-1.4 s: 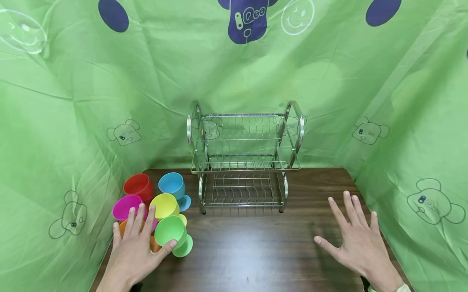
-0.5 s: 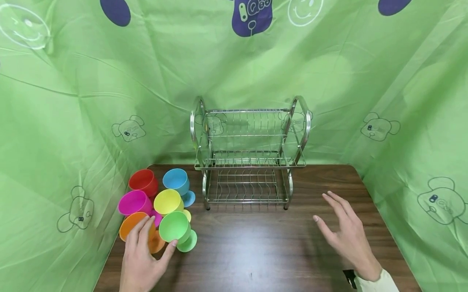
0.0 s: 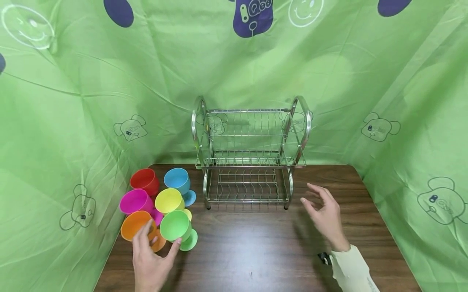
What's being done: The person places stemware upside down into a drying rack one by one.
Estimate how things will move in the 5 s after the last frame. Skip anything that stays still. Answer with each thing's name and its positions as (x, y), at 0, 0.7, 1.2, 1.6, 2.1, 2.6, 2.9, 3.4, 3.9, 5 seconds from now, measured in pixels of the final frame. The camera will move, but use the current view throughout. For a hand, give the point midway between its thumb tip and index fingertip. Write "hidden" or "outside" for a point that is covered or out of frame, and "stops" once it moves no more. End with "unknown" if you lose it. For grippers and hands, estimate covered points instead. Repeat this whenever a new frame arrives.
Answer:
green plastic goblet: (179, 230) (179, 230) (179, 230) (179, 230) (180, 230) (182, 230) (183, 229) (186, 227) (194, 225) (229, 229)
left hand: (163, 233) (169, 231) (170, 232) (174, 232) (176, 232) (177, 233) (178, 232) (183, 229) (190, 226) (231, 231)
right hand: (305, 194) (293, 185) (291, 186) (291, 187) (291, 186) (291, 186) (291, 186) (291, 186) (290, 187) (261, 214)

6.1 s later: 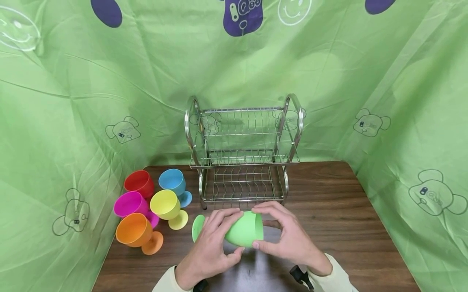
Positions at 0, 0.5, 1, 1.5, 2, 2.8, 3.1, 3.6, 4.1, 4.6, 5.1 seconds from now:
green plastic goblet: (237, 230) (237, 216) (236, 212) (233, 215) (234, 212) (236, 202) (239, 206) (241, 195) (248, 154) (259, 122) (266, 120)
left hand: (242, 234) (228, 221) (221, 218) (227, 216) (228, 212) (232, 202) (236, 206) (239, 195) (247, 152) (259, 117) (266, 116)
right hand: (251, 230) (260, 219) (260, 216) (258, 219) (260, 215) (281, 192) (286, 185) stops

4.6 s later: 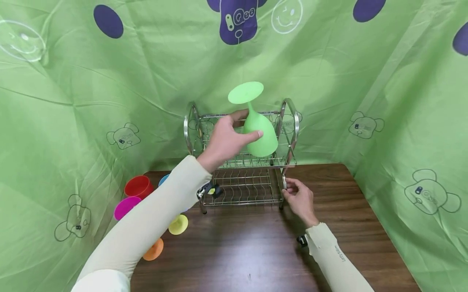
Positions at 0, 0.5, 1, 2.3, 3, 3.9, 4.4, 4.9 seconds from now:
green plastic goblet: (257, 126) (263, 124) (268, 130) (268, 134) stops
left hand: (255, 120) (263, 119) (270, 124) (268, 129) (231, 166) (161, 214) (151, 226) (157, 224)

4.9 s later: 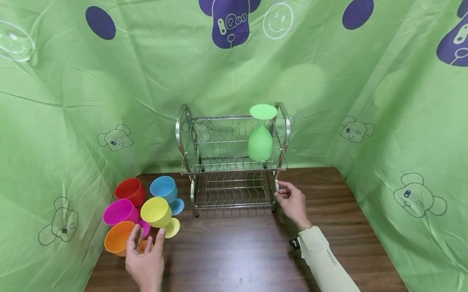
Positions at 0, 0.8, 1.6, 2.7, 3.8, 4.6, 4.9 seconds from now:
yellow plastic goblet: (160, 217) (161, 216) (160, 215) (170, 218) (218, 231) (227, 231) (229, 232)
left hand: (148, 227) (153, 217) (155, 216) (166, 220) (228, 233) (237, 234) (239, 235)
right hand: (276, 189) (276, 190) (276, 190) (274, 193) (241, 230) stops

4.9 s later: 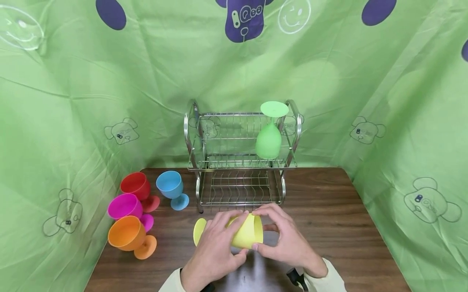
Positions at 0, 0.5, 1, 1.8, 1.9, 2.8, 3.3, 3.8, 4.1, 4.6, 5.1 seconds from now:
yellow plastic goblet: (240, 232) (239, 225) (235, 214) (229, 213) (228, 212) (224, 201) (219, 180) (224, 147) (227, 132) (237, 130) (239, 133)
left hand: (247, 235) (243, 229) (226, 226) (226, 217) (226, 217) (221, 205) (215, 182) (221, 147) (224, 130) (234, 128) (237, 131)
right hand: (251, 232) (255, 227) (256, 217) (255, 217) (255, 217) (264, 205) (276, 193) (282, 189) stops

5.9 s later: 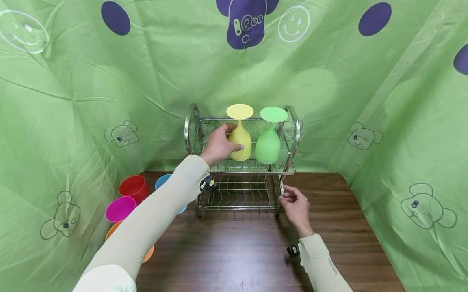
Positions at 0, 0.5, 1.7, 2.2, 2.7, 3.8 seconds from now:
left hand: (238, 136) (236, 134) (142, 210) (115, 228) (106, 236) (124, 245)

